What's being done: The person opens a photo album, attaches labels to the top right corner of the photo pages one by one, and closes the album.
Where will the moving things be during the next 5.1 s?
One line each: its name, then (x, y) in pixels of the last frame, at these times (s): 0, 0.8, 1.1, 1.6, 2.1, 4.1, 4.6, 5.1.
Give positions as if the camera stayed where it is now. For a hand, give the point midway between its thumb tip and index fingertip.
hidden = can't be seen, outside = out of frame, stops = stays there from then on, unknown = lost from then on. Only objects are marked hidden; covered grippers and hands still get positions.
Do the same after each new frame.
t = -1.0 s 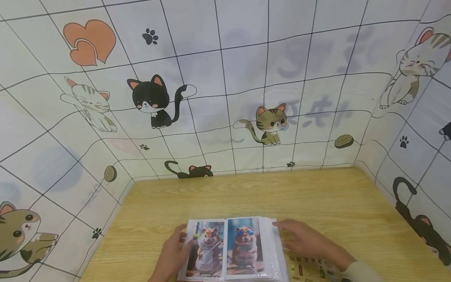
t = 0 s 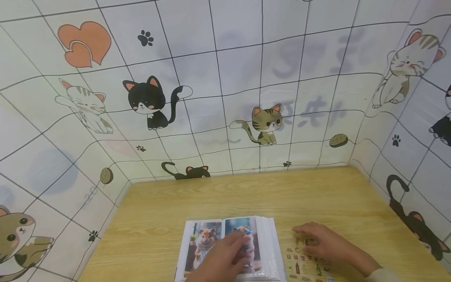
left hand: (251, 249) (298, 281) outside outside outside (303, 273) (289, 247) (290, 231)
right hand: (299, 241) (301, 241) (301, 242) (301, 241) (300, 240) (302, 230) stops

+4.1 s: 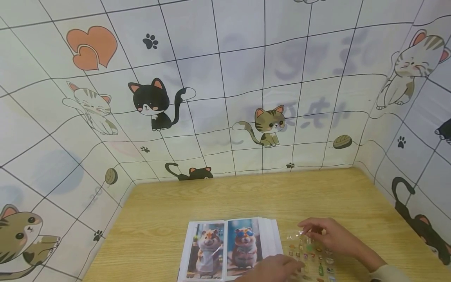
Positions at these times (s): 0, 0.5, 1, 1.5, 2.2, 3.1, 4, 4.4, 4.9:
clear sticker sheet: (309, 258) (310, 256) (310, 258) (302, 259) (299, 260) stops
left hand: (306, 275) (292, 249) (293, 233) (290, 231) (290, 232) (290, 231) (289, 231) (286, 231) (284, 230)
right hand: (305, 231) (305, 228) (306, 229) (301, 232) (299, 237) (299, 239) (300, 240) (302, 241) (304, 237)

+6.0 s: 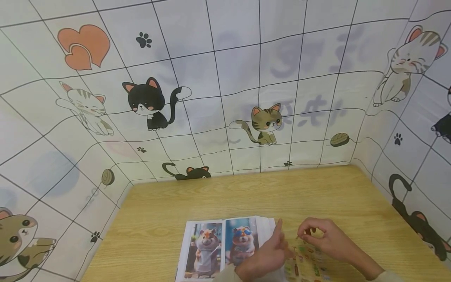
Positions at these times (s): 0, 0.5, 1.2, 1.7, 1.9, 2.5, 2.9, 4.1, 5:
small yellow-green sticker: (297, 238) (296, 238) (291, 230) (277, 227) (270, 225) (247, 223) (232, 224) (217, 227) (218, 227)
left hand: (290, 235) (291, 235) (274, 231) (258, 234) (252, 239) (242, 246) (239, 252) (238, 255) (238, 256)
right hand: (303, 237) (303, 237) (296, 228) (282, 225) (275, 223) (252, 221) (237, 221) (222, 223) (223, 224)

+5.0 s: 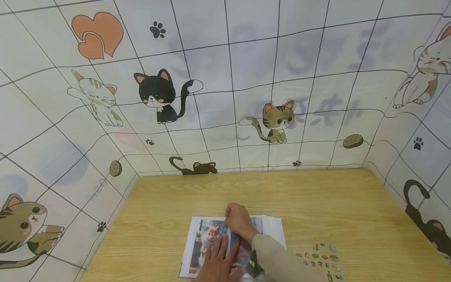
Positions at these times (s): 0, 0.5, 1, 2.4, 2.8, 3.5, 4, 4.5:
left hand: (245, 255) (245, 254) (245, 254) (245, 255) (245, 252) (263, 253) (288, 266) (302, 277)
right hand: (229, 221) (228, 221) (230, 219) (233, 214) (245, 212) (279, 220) (301, 232) (312, 238)

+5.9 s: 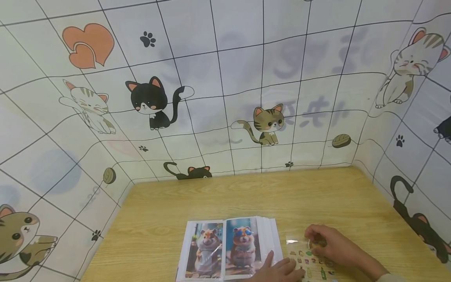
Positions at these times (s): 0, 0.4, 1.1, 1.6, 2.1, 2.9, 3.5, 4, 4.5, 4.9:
clear sticker sheet: (311, 262) (311, 262) (312, 259) (312, 258) (313, 257) (304, 260) (298, 261) stops
left hand: outside outside (309, 276) (291, 236) (289, 229) (292, 230) (291, 228) stops
right hand: (310, 247) (310, 244) (311, 239) (313, 235) (315, 231) (309, 234) (306, 238) stops

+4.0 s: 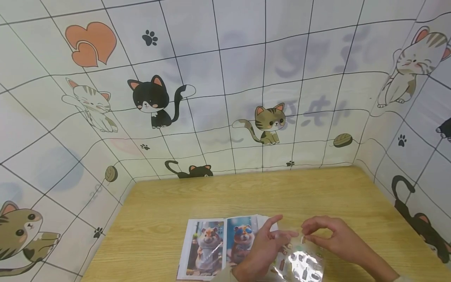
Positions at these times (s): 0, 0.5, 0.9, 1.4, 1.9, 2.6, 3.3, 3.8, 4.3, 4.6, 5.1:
clear sticker sheet: (299, 259) (296, 258) (295, 258) (298, 259) (299, 258) (297, 258) (302, 257) (304, 258) (306, 258) stops
left hand: (290, 227) (287, 225) (288, 227) (289, 228) (287, 227) (284, 227) (285, 231) (287, 231) (289, 233) (291, 234) (293, 236)

